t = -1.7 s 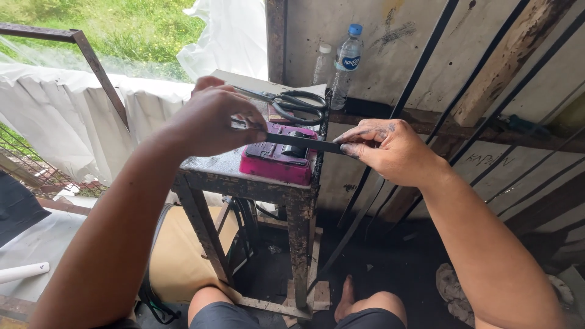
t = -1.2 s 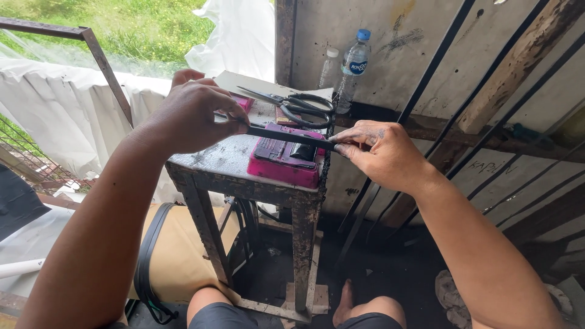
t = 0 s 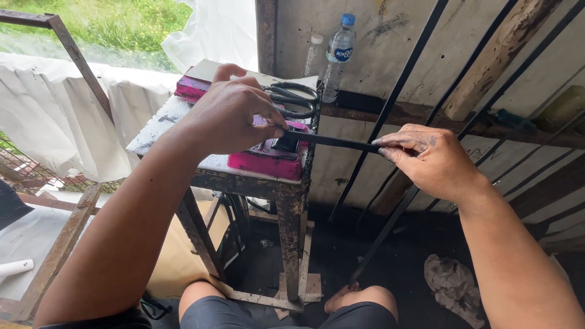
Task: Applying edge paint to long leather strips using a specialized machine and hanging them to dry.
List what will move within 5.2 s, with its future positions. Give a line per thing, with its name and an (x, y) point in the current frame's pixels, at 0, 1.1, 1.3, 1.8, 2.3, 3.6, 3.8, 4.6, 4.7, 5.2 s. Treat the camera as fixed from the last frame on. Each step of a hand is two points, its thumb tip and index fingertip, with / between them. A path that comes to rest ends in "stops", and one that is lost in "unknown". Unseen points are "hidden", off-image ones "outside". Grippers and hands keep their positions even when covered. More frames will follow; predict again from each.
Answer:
long black leather strip: (352, 144) (402, 151) (415, 157) (438, 155) (439, 178) hidden hidden outside outside outside
left hand: (282, 136)/(281, 126) (323, 141)/(321, 134) (329, 139)/(332, 132) (336, 142)/(341, 136) (336, 157)/(339, 151) unknown
right hand: (387, 145)/(378, 144) (431, 158)/(425, 153) (441, 162)/(432, 159) (453, 160)/(444, 154) (435, 169)/(426, 165) outside/(576, 212) outside outside outside outside

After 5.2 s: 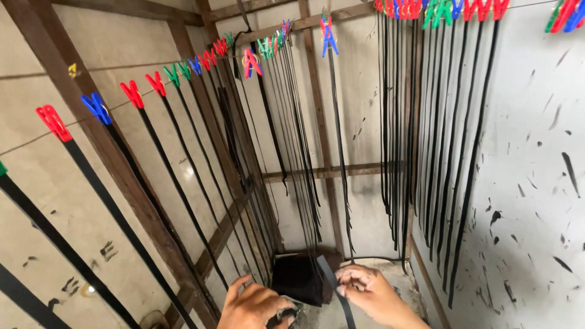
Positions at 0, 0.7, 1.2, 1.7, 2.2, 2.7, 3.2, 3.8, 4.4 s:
long black leather strip: (346, 306) (325, 252) (315, 203) (306, 169) (305, 147) (307, 143) (301, 142) (299, 152) (290, 148)
blue plastic clothespin: (250, 66) (250, 66) (250, 66) (252, 61) (258, 57) (263, 58) (261, 60) (259, 55) (260, 50)
left hand: (292, 313)/(291, 307) (263, 215)/(256, 190) (266, 103)/(237, 86) (258, 76)/(241, 59) (238, 70)/(248, 53) (246, 52)/(255, 48) (249, 54)/(255, 49) (244, 58)/(255, 39) (248, 79)/(255, 49)
right hand: (340, 290)/(340, 287) (323, 198)/(321, 204) (312, 150)/(313, 145) (297, 120)/(297, 113) (294, 87)/(289, 77) (296, 83)/(283, 70) (288, 83)/(275, 69) (280, 97)/(276, 81) (277, 92)/(272, 86)

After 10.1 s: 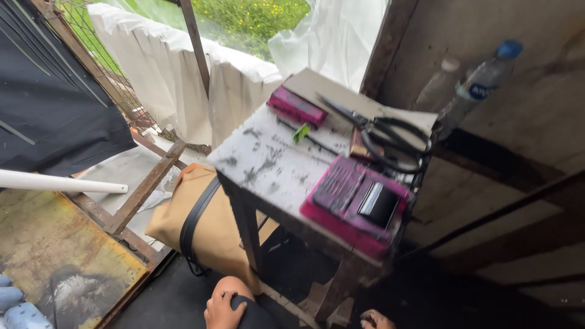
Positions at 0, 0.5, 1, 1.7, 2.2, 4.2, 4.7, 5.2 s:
long black leather strip: hidden hidden hidden (204, 224) (234, 256) (265, 288) (259, 304) outside
left hand: (245, 300)/(237, 294) (223, 251)/(208, 240) (198, 232)/(187, 230) (195, 238)/(197, 239) (239, 282)/(245, 271) (137, 228)/(144, 226) (127, 240)/(132, 242) (187, 291)/(178, 287)
right hand: (363, 322)/(360, 318) outside outside outside outside/(264, 305) unknown

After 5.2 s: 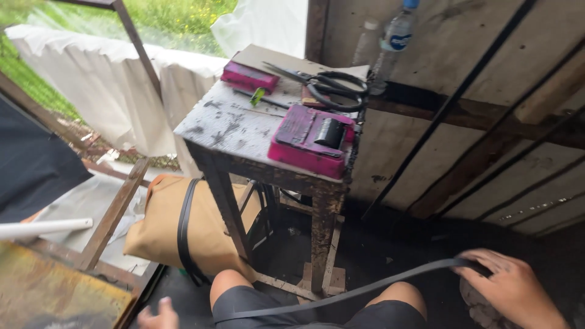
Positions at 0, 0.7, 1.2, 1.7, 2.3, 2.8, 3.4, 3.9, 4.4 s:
long black leather strip: (338, 298) (346, 225) (338, 204) (298, 176) (243, 98) (241, 98) (253, 111) (284, 119) (314, 126)
left hand: (181, 287)/(170, 287) (326, 233)/(330, 224) (294, 214)/(299, 201) (250, 186)/(255, 171) (193, 87)/(197, 77) (190, 85)/(195, 79) (209, 100)/(210, 95) (240, 109)/(243, 106) (282, 120)/(285, 116)
right hand: (458, 272)/(461, 260) (400, 240)/(396, 203) (437, 216)/(420, 173) (389, 184)/(385, 174) (336, 125)/(329, 120) (329, 122)/(322, 121) (338, 129)/(331, 128) (379, 138)/(372, 137) (421, 150)/(413, 147)

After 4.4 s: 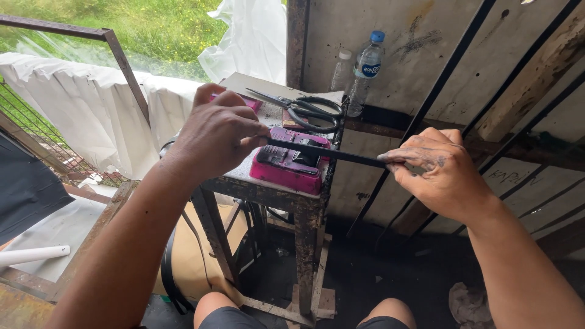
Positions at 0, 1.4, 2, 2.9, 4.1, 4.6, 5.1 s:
long black leather strip: (297, 147) (195, 140) (259, 138) (317, 152) (202, 133) (275, 138) (269, 133)
left hand: (268, 142)/(270, 139) (323, 155)/(328, 150) (237, 136)/(238, 127) (292, 148)/(290, 141) (329, 160)/(324, 148) (239, 135)/(239, 124) (230, 122)/(230, 115)
right hand: (394, 168)/(387, 165) (355, 159)/(340, 158) (327, 150)/(321, 149) (386, 168)/(375, 163) (349, 160)/(344, 162) (345, 150)/(337, 151) (334, 150)/(327, 150)

